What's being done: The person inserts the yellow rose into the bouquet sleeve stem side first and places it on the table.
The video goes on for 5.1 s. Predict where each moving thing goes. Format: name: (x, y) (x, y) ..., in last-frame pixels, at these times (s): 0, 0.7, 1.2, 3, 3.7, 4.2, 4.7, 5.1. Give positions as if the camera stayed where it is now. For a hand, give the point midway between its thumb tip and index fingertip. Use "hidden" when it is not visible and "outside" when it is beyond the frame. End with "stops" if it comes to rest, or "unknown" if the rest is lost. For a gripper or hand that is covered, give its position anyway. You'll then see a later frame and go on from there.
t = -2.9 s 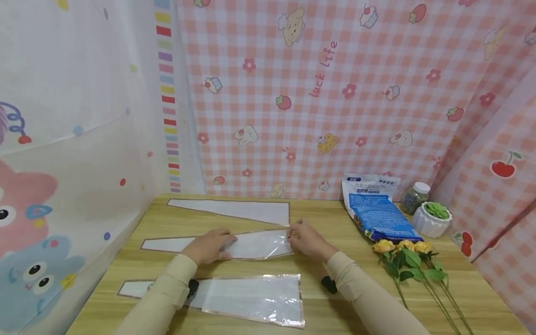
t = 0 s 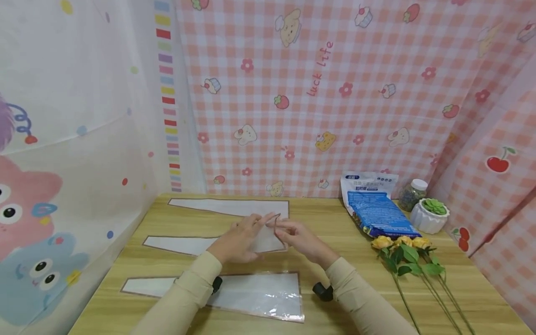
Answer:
clear tapered bouquet sleeve: (224, 244) (226, 244) (223, 244) (216, 245) stops
yellow rose with stem: (438, 274) (438, 274) (438, 274) (438, 274) hidden hidden hidden (434, 232)

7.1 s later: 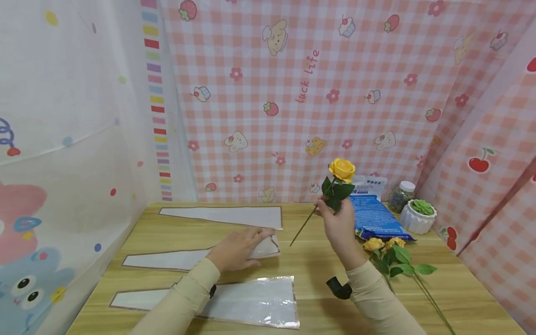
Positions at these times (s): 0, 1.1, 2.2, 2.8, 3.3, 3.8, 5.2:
yellow rose with stem: (323, 201) (305, 215) (291, 222) (284, 226) (277, 230) (274, 237) (261, 241)
right hand: (317, 193) (319, 199) (317, 199) (311, 207) (307, 209) (303, 215) (290, 225)

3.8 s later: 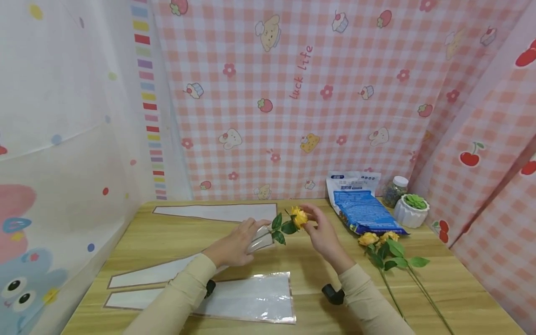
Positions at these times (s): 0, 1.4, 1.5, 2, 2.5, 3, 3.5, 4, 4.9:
clear tapered bouquet sleeve: (204, 262) (205, 254) (204, 254) (205, 253) (208, 250) (210, 245) (211, 245) (213, 244) (218, 242)
yellow rose with stem: (270, 234) (257, 238) (256, 237) (251, 242) (249, 245) (245, 245) (238, 247) stops
right hand: (298, 212) (285, 222) (285, 223) (280, 229) (278, 233) (274, 235) (267, 237) (264, 242) (273, 222)

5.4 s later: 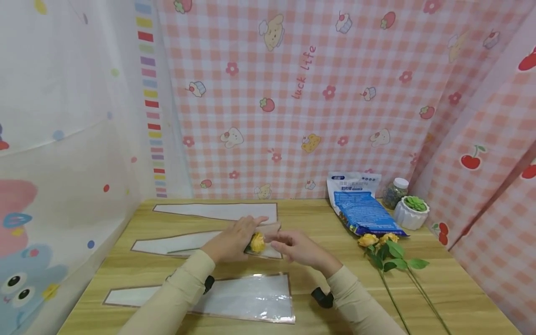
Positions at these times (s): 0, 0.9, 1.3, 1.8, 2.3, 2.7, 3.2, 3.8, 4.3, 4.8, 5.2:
yellow rose with stem: (229, 248) (226, 246) (233, 240) (228, 238) stops
left hand: (260, 234) (255, 234) (236, 232) (218, 232) (207, 233) (204, 234) (198, 235) (206, 271) (220, 292) stops
right hand: (266, 237) (267, 239) (272, 229) (272, 229) (270, 233) (271, 232) (290, 229) (282, 280) (281, 288) (280, 281) (277, 260)

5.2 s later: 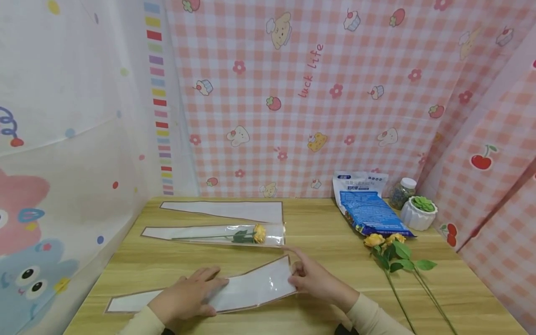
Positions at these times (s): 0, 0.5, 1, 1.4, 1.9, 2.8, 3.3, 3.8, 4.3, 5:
clear tapered bouquet sleeve: (217, 296) (214, 291) (222, 283) (219, 285) (219, 291) (221, 292) (224, 292) (227, 289) (229, 289) (220, 288)
left hand: (224, 291) (239, 281) (259, 270) (260, 271) (265, 279) (283, 290) (276, 290) (276, 291) (276, 290) (272, 280)
right hand: (282, 258) (280, 263) (277, 265) (277, 267) (274, 270) (271, 276) (272, 275) (275, 273) stops

